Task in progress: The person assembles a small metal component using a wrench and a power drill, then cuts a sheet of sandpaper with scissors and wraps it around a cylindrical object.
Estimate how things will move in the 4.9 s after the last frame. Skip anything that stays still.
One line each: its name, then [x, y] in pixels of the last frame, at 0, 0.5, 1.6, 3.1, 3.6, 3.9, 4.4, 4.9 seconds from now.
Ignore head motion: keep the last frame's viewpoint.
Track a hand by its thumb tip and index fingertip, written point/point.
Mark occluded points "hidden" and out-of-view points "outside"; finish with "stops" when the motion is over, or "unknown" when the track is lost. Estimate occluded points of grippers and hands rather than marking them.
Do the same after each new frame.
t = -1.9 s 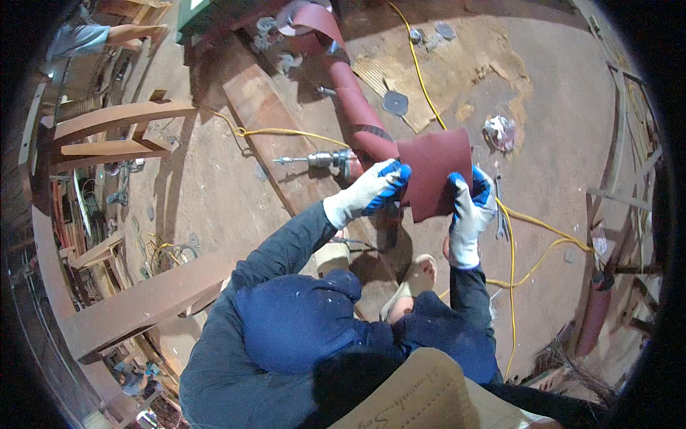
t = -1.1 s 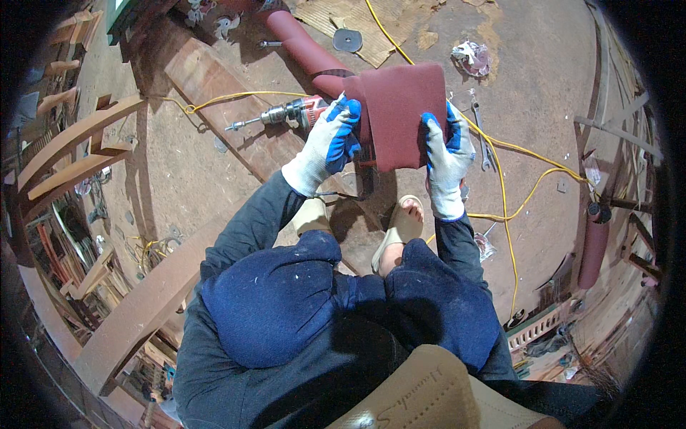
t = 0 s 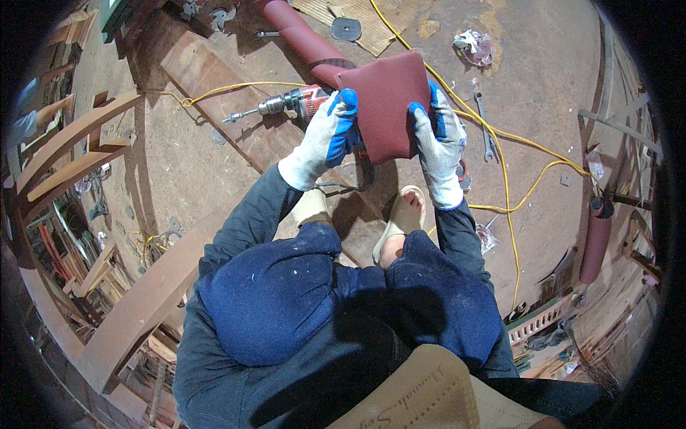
long curled maroon sandpaper strip: [304, 43] [305, 43] [297, 28] [352, 100] [357, 92] [343, 93] [339, 93] [341, 99]
red-handled scissors: [462, 174] [462, 174] [462, 174] [462, 174] [462, 174] [462, 174] [434, 157] [387, 168]
maroon sandpaper piece with white back: [386, 107] [380, 109] [328, 95] hidden hidden hidden hidden hidden
left hand: [344, 92]/[362, 88] [328, 91]/[362, 87] [298, 86]/[300, 74] [281, 110]/[305, 120] [331, 153]/[332, 144] [304, 163]/[304, 151] stops
right hand: [413, 109]/[426, 86] [417, 110]/[422, 86] [377, 126]/[384, 104] [385, 176]/[364, 173] [393, 155]/[389, 133] [433, 162]/[448, 148] [441, 173]/[454, 159] [403, 183]/[404, 176]

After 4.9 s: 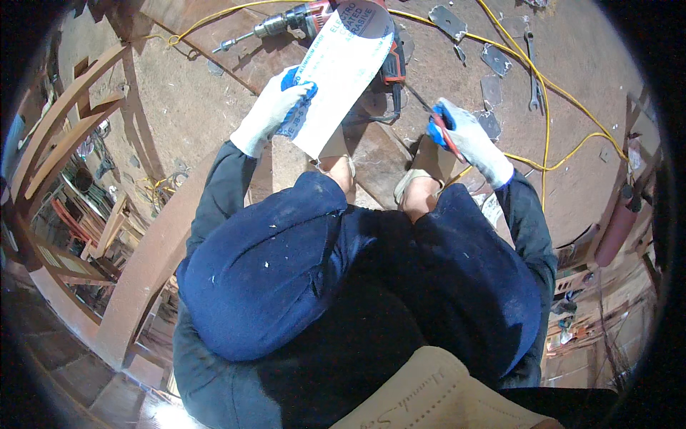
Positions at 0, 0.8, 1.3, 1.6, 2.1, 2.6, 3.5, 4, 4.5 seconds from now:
long curled maroon sandpaper strip: [359, 16] [363, 25] [363, 26] [363, 22] [350, 33] [354, 48] [465, 39] outside outside
red-handled scissors: [436, 120] [412, 106] [405, 111] [399, 100] [443, 99] [412, 104] [558, 136] [512, 140] [527, 133]
maroon sandpaper piece with white back: hidden hidden hidden hidden hidden hidden [178, 95] [349, 87] [499, 90]
left hand: [314, 86]/[312, 74] [312, 92]/[313, 80] [313, 92]/[313, 79] [363, 106]/[354, 65] [351, 95]/[356, 81] [368, 132]/[377, 116] [135, 73]/[144, 64] [324, 61]/[324, 55] [441, 74]/[442, 19]
right hand: [434, 118]/[436, 110] [408, 110]/[398, 99] [403, 109]/[398, 113] [396, 93]/[393, 107] [430, 94]/[427, 101] [397, 115]/[390, 107] [555, 134]/[536, 124] [506, 144]/[520, 130] [497, 104]/[496, 117]

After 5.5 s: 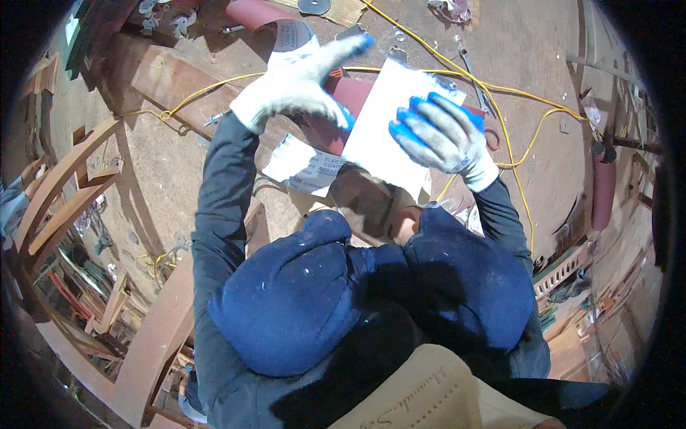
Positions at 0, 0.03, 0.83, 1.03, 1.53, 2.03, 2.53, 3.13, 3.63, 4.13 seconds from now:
long curled maroon sandpaper strip: [338, 99] [343, 102] [313, 67] [339, 31] [381, 26] [352, 36] [352, 35] [361, 38] [356, 50] [353, 53]
maroon sandpaper piece with white back: [463, 112] [459, 109] [349, 62] [331, 121] [327, 106] [342, 102] [342, 107] [342, 113] [337, 121] [319, 133]
left hand: [345, 116]/[362, 46] [344, 121]/[365, 60] [323, 131]/[316, 120] [318, 113]/[320, 101] [267, 90]/[296, 84] [297, 118]/[320, 100] [294, 118]/[317, 98] [294, 124]/[321, 106] [302, 125]/[322, 113] [303, 137]/[311, 117]
right hand: [415, 136]/[396, 127] [414, 138]/[395, 129] [376, 100]/[365, 79] [341, 141]/[319, 136] [351, 120]/[326, 105] [348, 122]/[325, 102] [342, 130]/[315, 112] [339, 143]/[318, 130] [343, 144]/[334, 138] [354, 115]/[358, 104]

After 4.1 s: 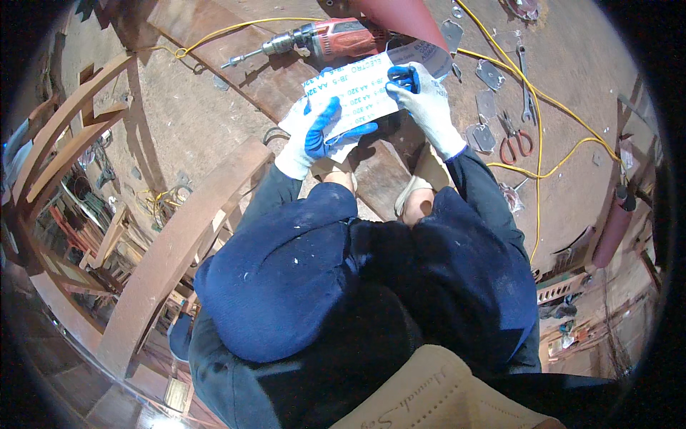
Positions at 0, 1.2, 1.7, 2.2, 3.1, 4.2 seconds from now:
long curled maroon sandpaper strip: [405, 21] [407, 35] [401, 27] [386, 23] [401, 34] [391, 23]
red-handled scissors: [513, 137] [513, 137] [513, 137] [506, 147] [405, 117] [480, 117]
maroon sandpaper piece with white back: [349, 99] [331, 68] [333, 72] [315, 77] [329, 90] [361, 92]
left hand: [331, 101]/[344, 80] [364, 115]/[373, 107] [363, 85]/[366, 101] [356, 82]/[361, 98] [371, 98]/[378, 104] [357, 116]/[369, 135]
right hand: [391, 87]/[397, 75] [393, 85]/[384, 82] [511, 136]/[528, 125] [503, 158]/[517, 138] [404, 120]/[392, 109] [409, 106]/[392, 92]

